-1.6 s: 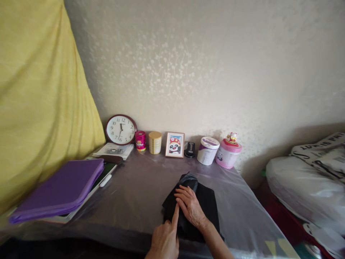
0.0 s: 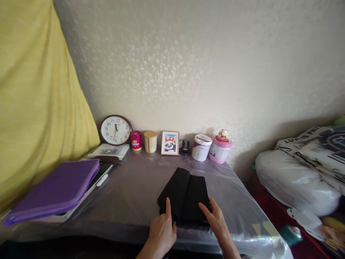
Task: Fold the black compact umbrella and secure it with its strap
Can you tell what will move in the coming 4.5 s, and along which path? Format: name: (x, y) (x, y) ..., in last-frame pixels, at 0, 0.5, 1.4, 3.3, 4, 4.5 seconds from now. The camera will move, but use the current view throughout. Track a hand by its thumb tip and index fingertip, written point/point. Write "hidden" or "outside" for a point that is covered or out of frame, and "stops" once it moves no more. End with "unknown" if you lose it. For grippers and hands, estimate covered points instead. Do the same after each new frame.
left hand: (172, 222)/(167, 198) (171, 222)/(168, 204) (173, 226)/(180, 206) (168, 225)/(174, 199) (169, 225)/(173, 200) (170, 221)/(170, 203)
right hand: (201, 201)/(201, 196) (172, 189)/(173, 180) (169, 198)/(163, 198) unknown

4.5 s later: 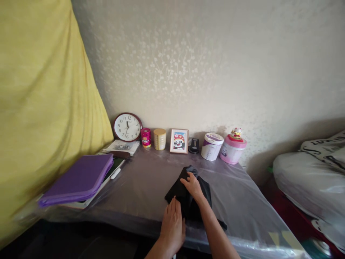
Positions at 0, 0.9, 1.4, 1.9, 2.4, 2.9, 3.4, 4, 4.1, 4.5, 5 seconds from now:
left hand: (179, 219)/(179, 201) (187, 220)/(187, 197) (185, 222)/(186, 197) (179, 223)/(185, 196) (180, 218)/(184, 196) (178, 217)/(183, 194) (179, 221)/(183, 195) (179, 219)/(181, 201) (178, 219)/(179, 199) (185, 213)/(190, 199) (181, 217)/(187, 197)
right hand: (182, 179)/(185, 172) (185, 192)/(179, 189) (183, 175)/(180, 174) (194, 167)/(191, 169) (212, 191)/(210, 190) (209, 190)/(206, 191) (195, 177)/(197, 173) (182, 177)/(183, 172) (181, 177)/(181, 173) (180, 183)/(176, 180) (184, 190)/(179, 186)

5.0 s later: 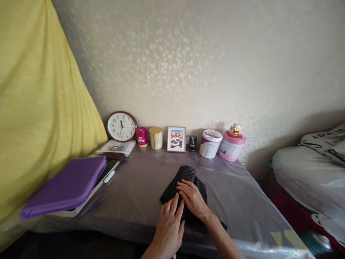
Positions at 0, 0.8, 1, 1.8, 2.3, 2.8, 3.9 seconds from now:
left hand: (179, 222)/(185, 200) (176, 224)/(180, 197) (176, 223)/(180, 197) (175, 223)/(176, 195) (175, 223)/(176, 195) (173, 227)/(177, 196) (172, 222)/(176, 199)
right hand: (181, 192)/(176, 188) (200, 171)/(198, 169) (211, 183)/(208, 182) (208, 192)/(206, 192) (210, 188)/(207, 188) (192, 173)/(192, 171) (181, 197)/(175, 193)

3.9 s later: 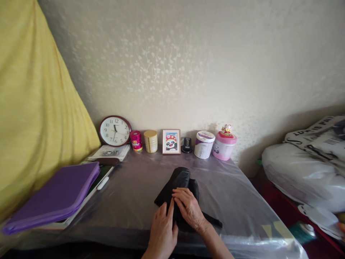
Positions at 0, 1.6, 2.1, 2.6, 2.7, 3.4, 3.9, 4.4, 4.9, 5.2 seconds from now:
black compact umbrella: (179, 198) (202, 199) (185, 195) (185, 200) stops
left hand: (169, 223)/(173, 200) (186, 225)/(177, 227) (174, 220)/(172, 216) (171, 222)/(166, 207) (171, 221)/(166, 206) (171, 223)/(166, 205) (171, 221)/(166, 206) (176, 222)/(180, 200) stops

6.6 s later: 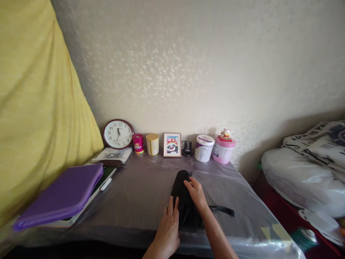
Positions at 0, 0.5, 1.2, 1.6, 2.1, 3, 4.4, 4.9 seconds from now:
left hand: (170, 234)/(177, 200) (169, 229)/(173, 205) (171, 227)/(174, 202) (167, 228)/(174, 200) (167, 230)/(174, 200) (168, 227)/(173, 199) (168, 223)/(171, 198) (167, 224)/(169, 201)
right hand: (185, 180)/(184, 179) (175, 182)/(173, 182) (174, 195)/(169, 194) (176, 184)/(172, 183) (187, 172)/(184, 172) unknown

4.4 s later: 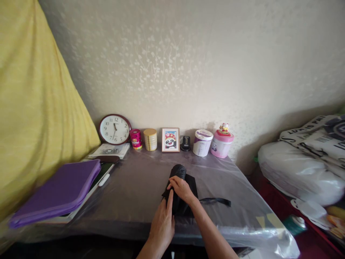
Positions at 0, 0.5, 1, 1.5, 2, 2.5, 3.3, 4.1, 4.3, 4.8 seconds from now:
left hand: (168, 216)/(170, 191) (166, 216)/(168, 195) (166, 217)/(168, 195) (167, 215)/(168, 194) (168, 215)/(168, 194) (167, 215)/(168, 194) (168, 213)/(168, 198) (168, 213)/(171, 192) stops
right hand: (172, 180)/(168, 181) (174, 188)/(168, 186) (176, 168)/(173, 168) (199, 178)/(195, 179) (189, 183)/(189, 179) (180, 178)/(181, 172) (170, 179)/(170, 177) (171, 188)/(166, 187) (171, 188)/(166, 187) (174, 169)/(170, 169)

